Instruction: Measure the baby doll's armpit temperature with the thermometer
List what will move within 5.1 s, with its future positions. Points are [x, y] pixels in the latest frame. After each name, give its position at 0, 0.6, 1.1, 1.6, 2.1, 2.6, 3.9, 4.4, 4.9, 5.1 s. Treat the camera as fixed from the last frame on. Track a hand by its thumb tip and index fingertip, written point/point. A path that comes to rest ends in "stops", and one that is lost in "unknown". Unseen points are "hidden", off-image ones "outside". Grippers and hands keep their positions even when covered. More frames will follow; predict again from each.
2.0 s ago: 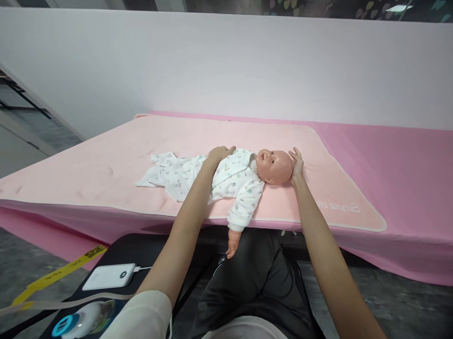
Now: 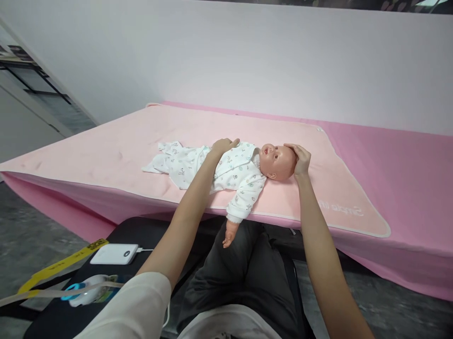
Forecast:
left hand: [239, 141]/[232, 150] [239, 141]/[232, 151] [239, 140]/[232, 150] [238, 141]/[232, 150] [239, 141]/[232, 150] [239, 141]/[233, 150] [246, 150]/[250, 141] [239, 139]/[238, 131] [240, 135]/[241, 131] [251, 153]/[253, 152]
right hand: [295, 146]/[288, 147] [291, 148]/[277, 152] [292, 148]/[288, 149] [293, 145]/[280, 151] [297, 150]/[294, 152] [294, 146]/[289, 152] [295, 148]/[288, 152] [241, 147]/[239, 148] [267, 114]/[266, 129] [273, 109]/[267, 124]

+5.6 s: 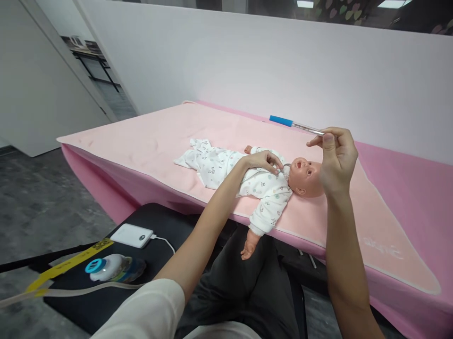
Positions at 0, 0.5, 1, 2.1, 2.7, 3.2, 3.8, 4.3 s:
glass thermometer with blue end: [297, 125] [319, 216] [321, 220] stops
white patterned baby onesie: [250, 179] [248, 178] [248, 177] [248, 177] [246, 178] [247, 179] [240, 172] [238, 171]
left hand: [277, 176]/[282, 170] [279, 172]/[285, 167] [277, 165]/[283, 159] [277, 164]/[276, 166] [275, 172]/[280, 166] [274, 169]/[280, 165] [256, 177]/[259, 167] [244, 173]/[253, 172]
right hand: [328, 130]/[318, 131] [337, 225]/[333, 223] [275, 171]/[273, 160] [277, 170]/[276, 168] [282, 173]/[277, 168] [275, 171]/[277, 166] [260, 174]/[256, 173] [258, 175]/[253, 179]

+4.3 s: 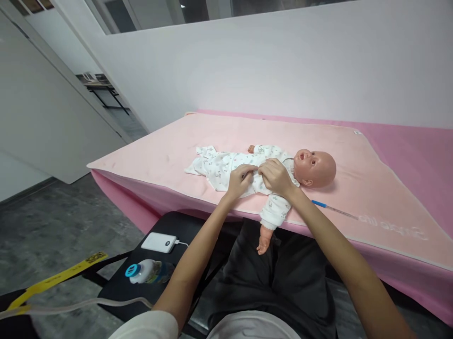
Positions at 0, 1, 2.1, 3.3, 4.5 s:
left hand: [250, 171]/[259, 170] [259, 169]/[260, 165] stops
right hand: [263, 171]/[259, 175] [266, 164]/[260, 163] [266, 167]/[259, 168] unknown

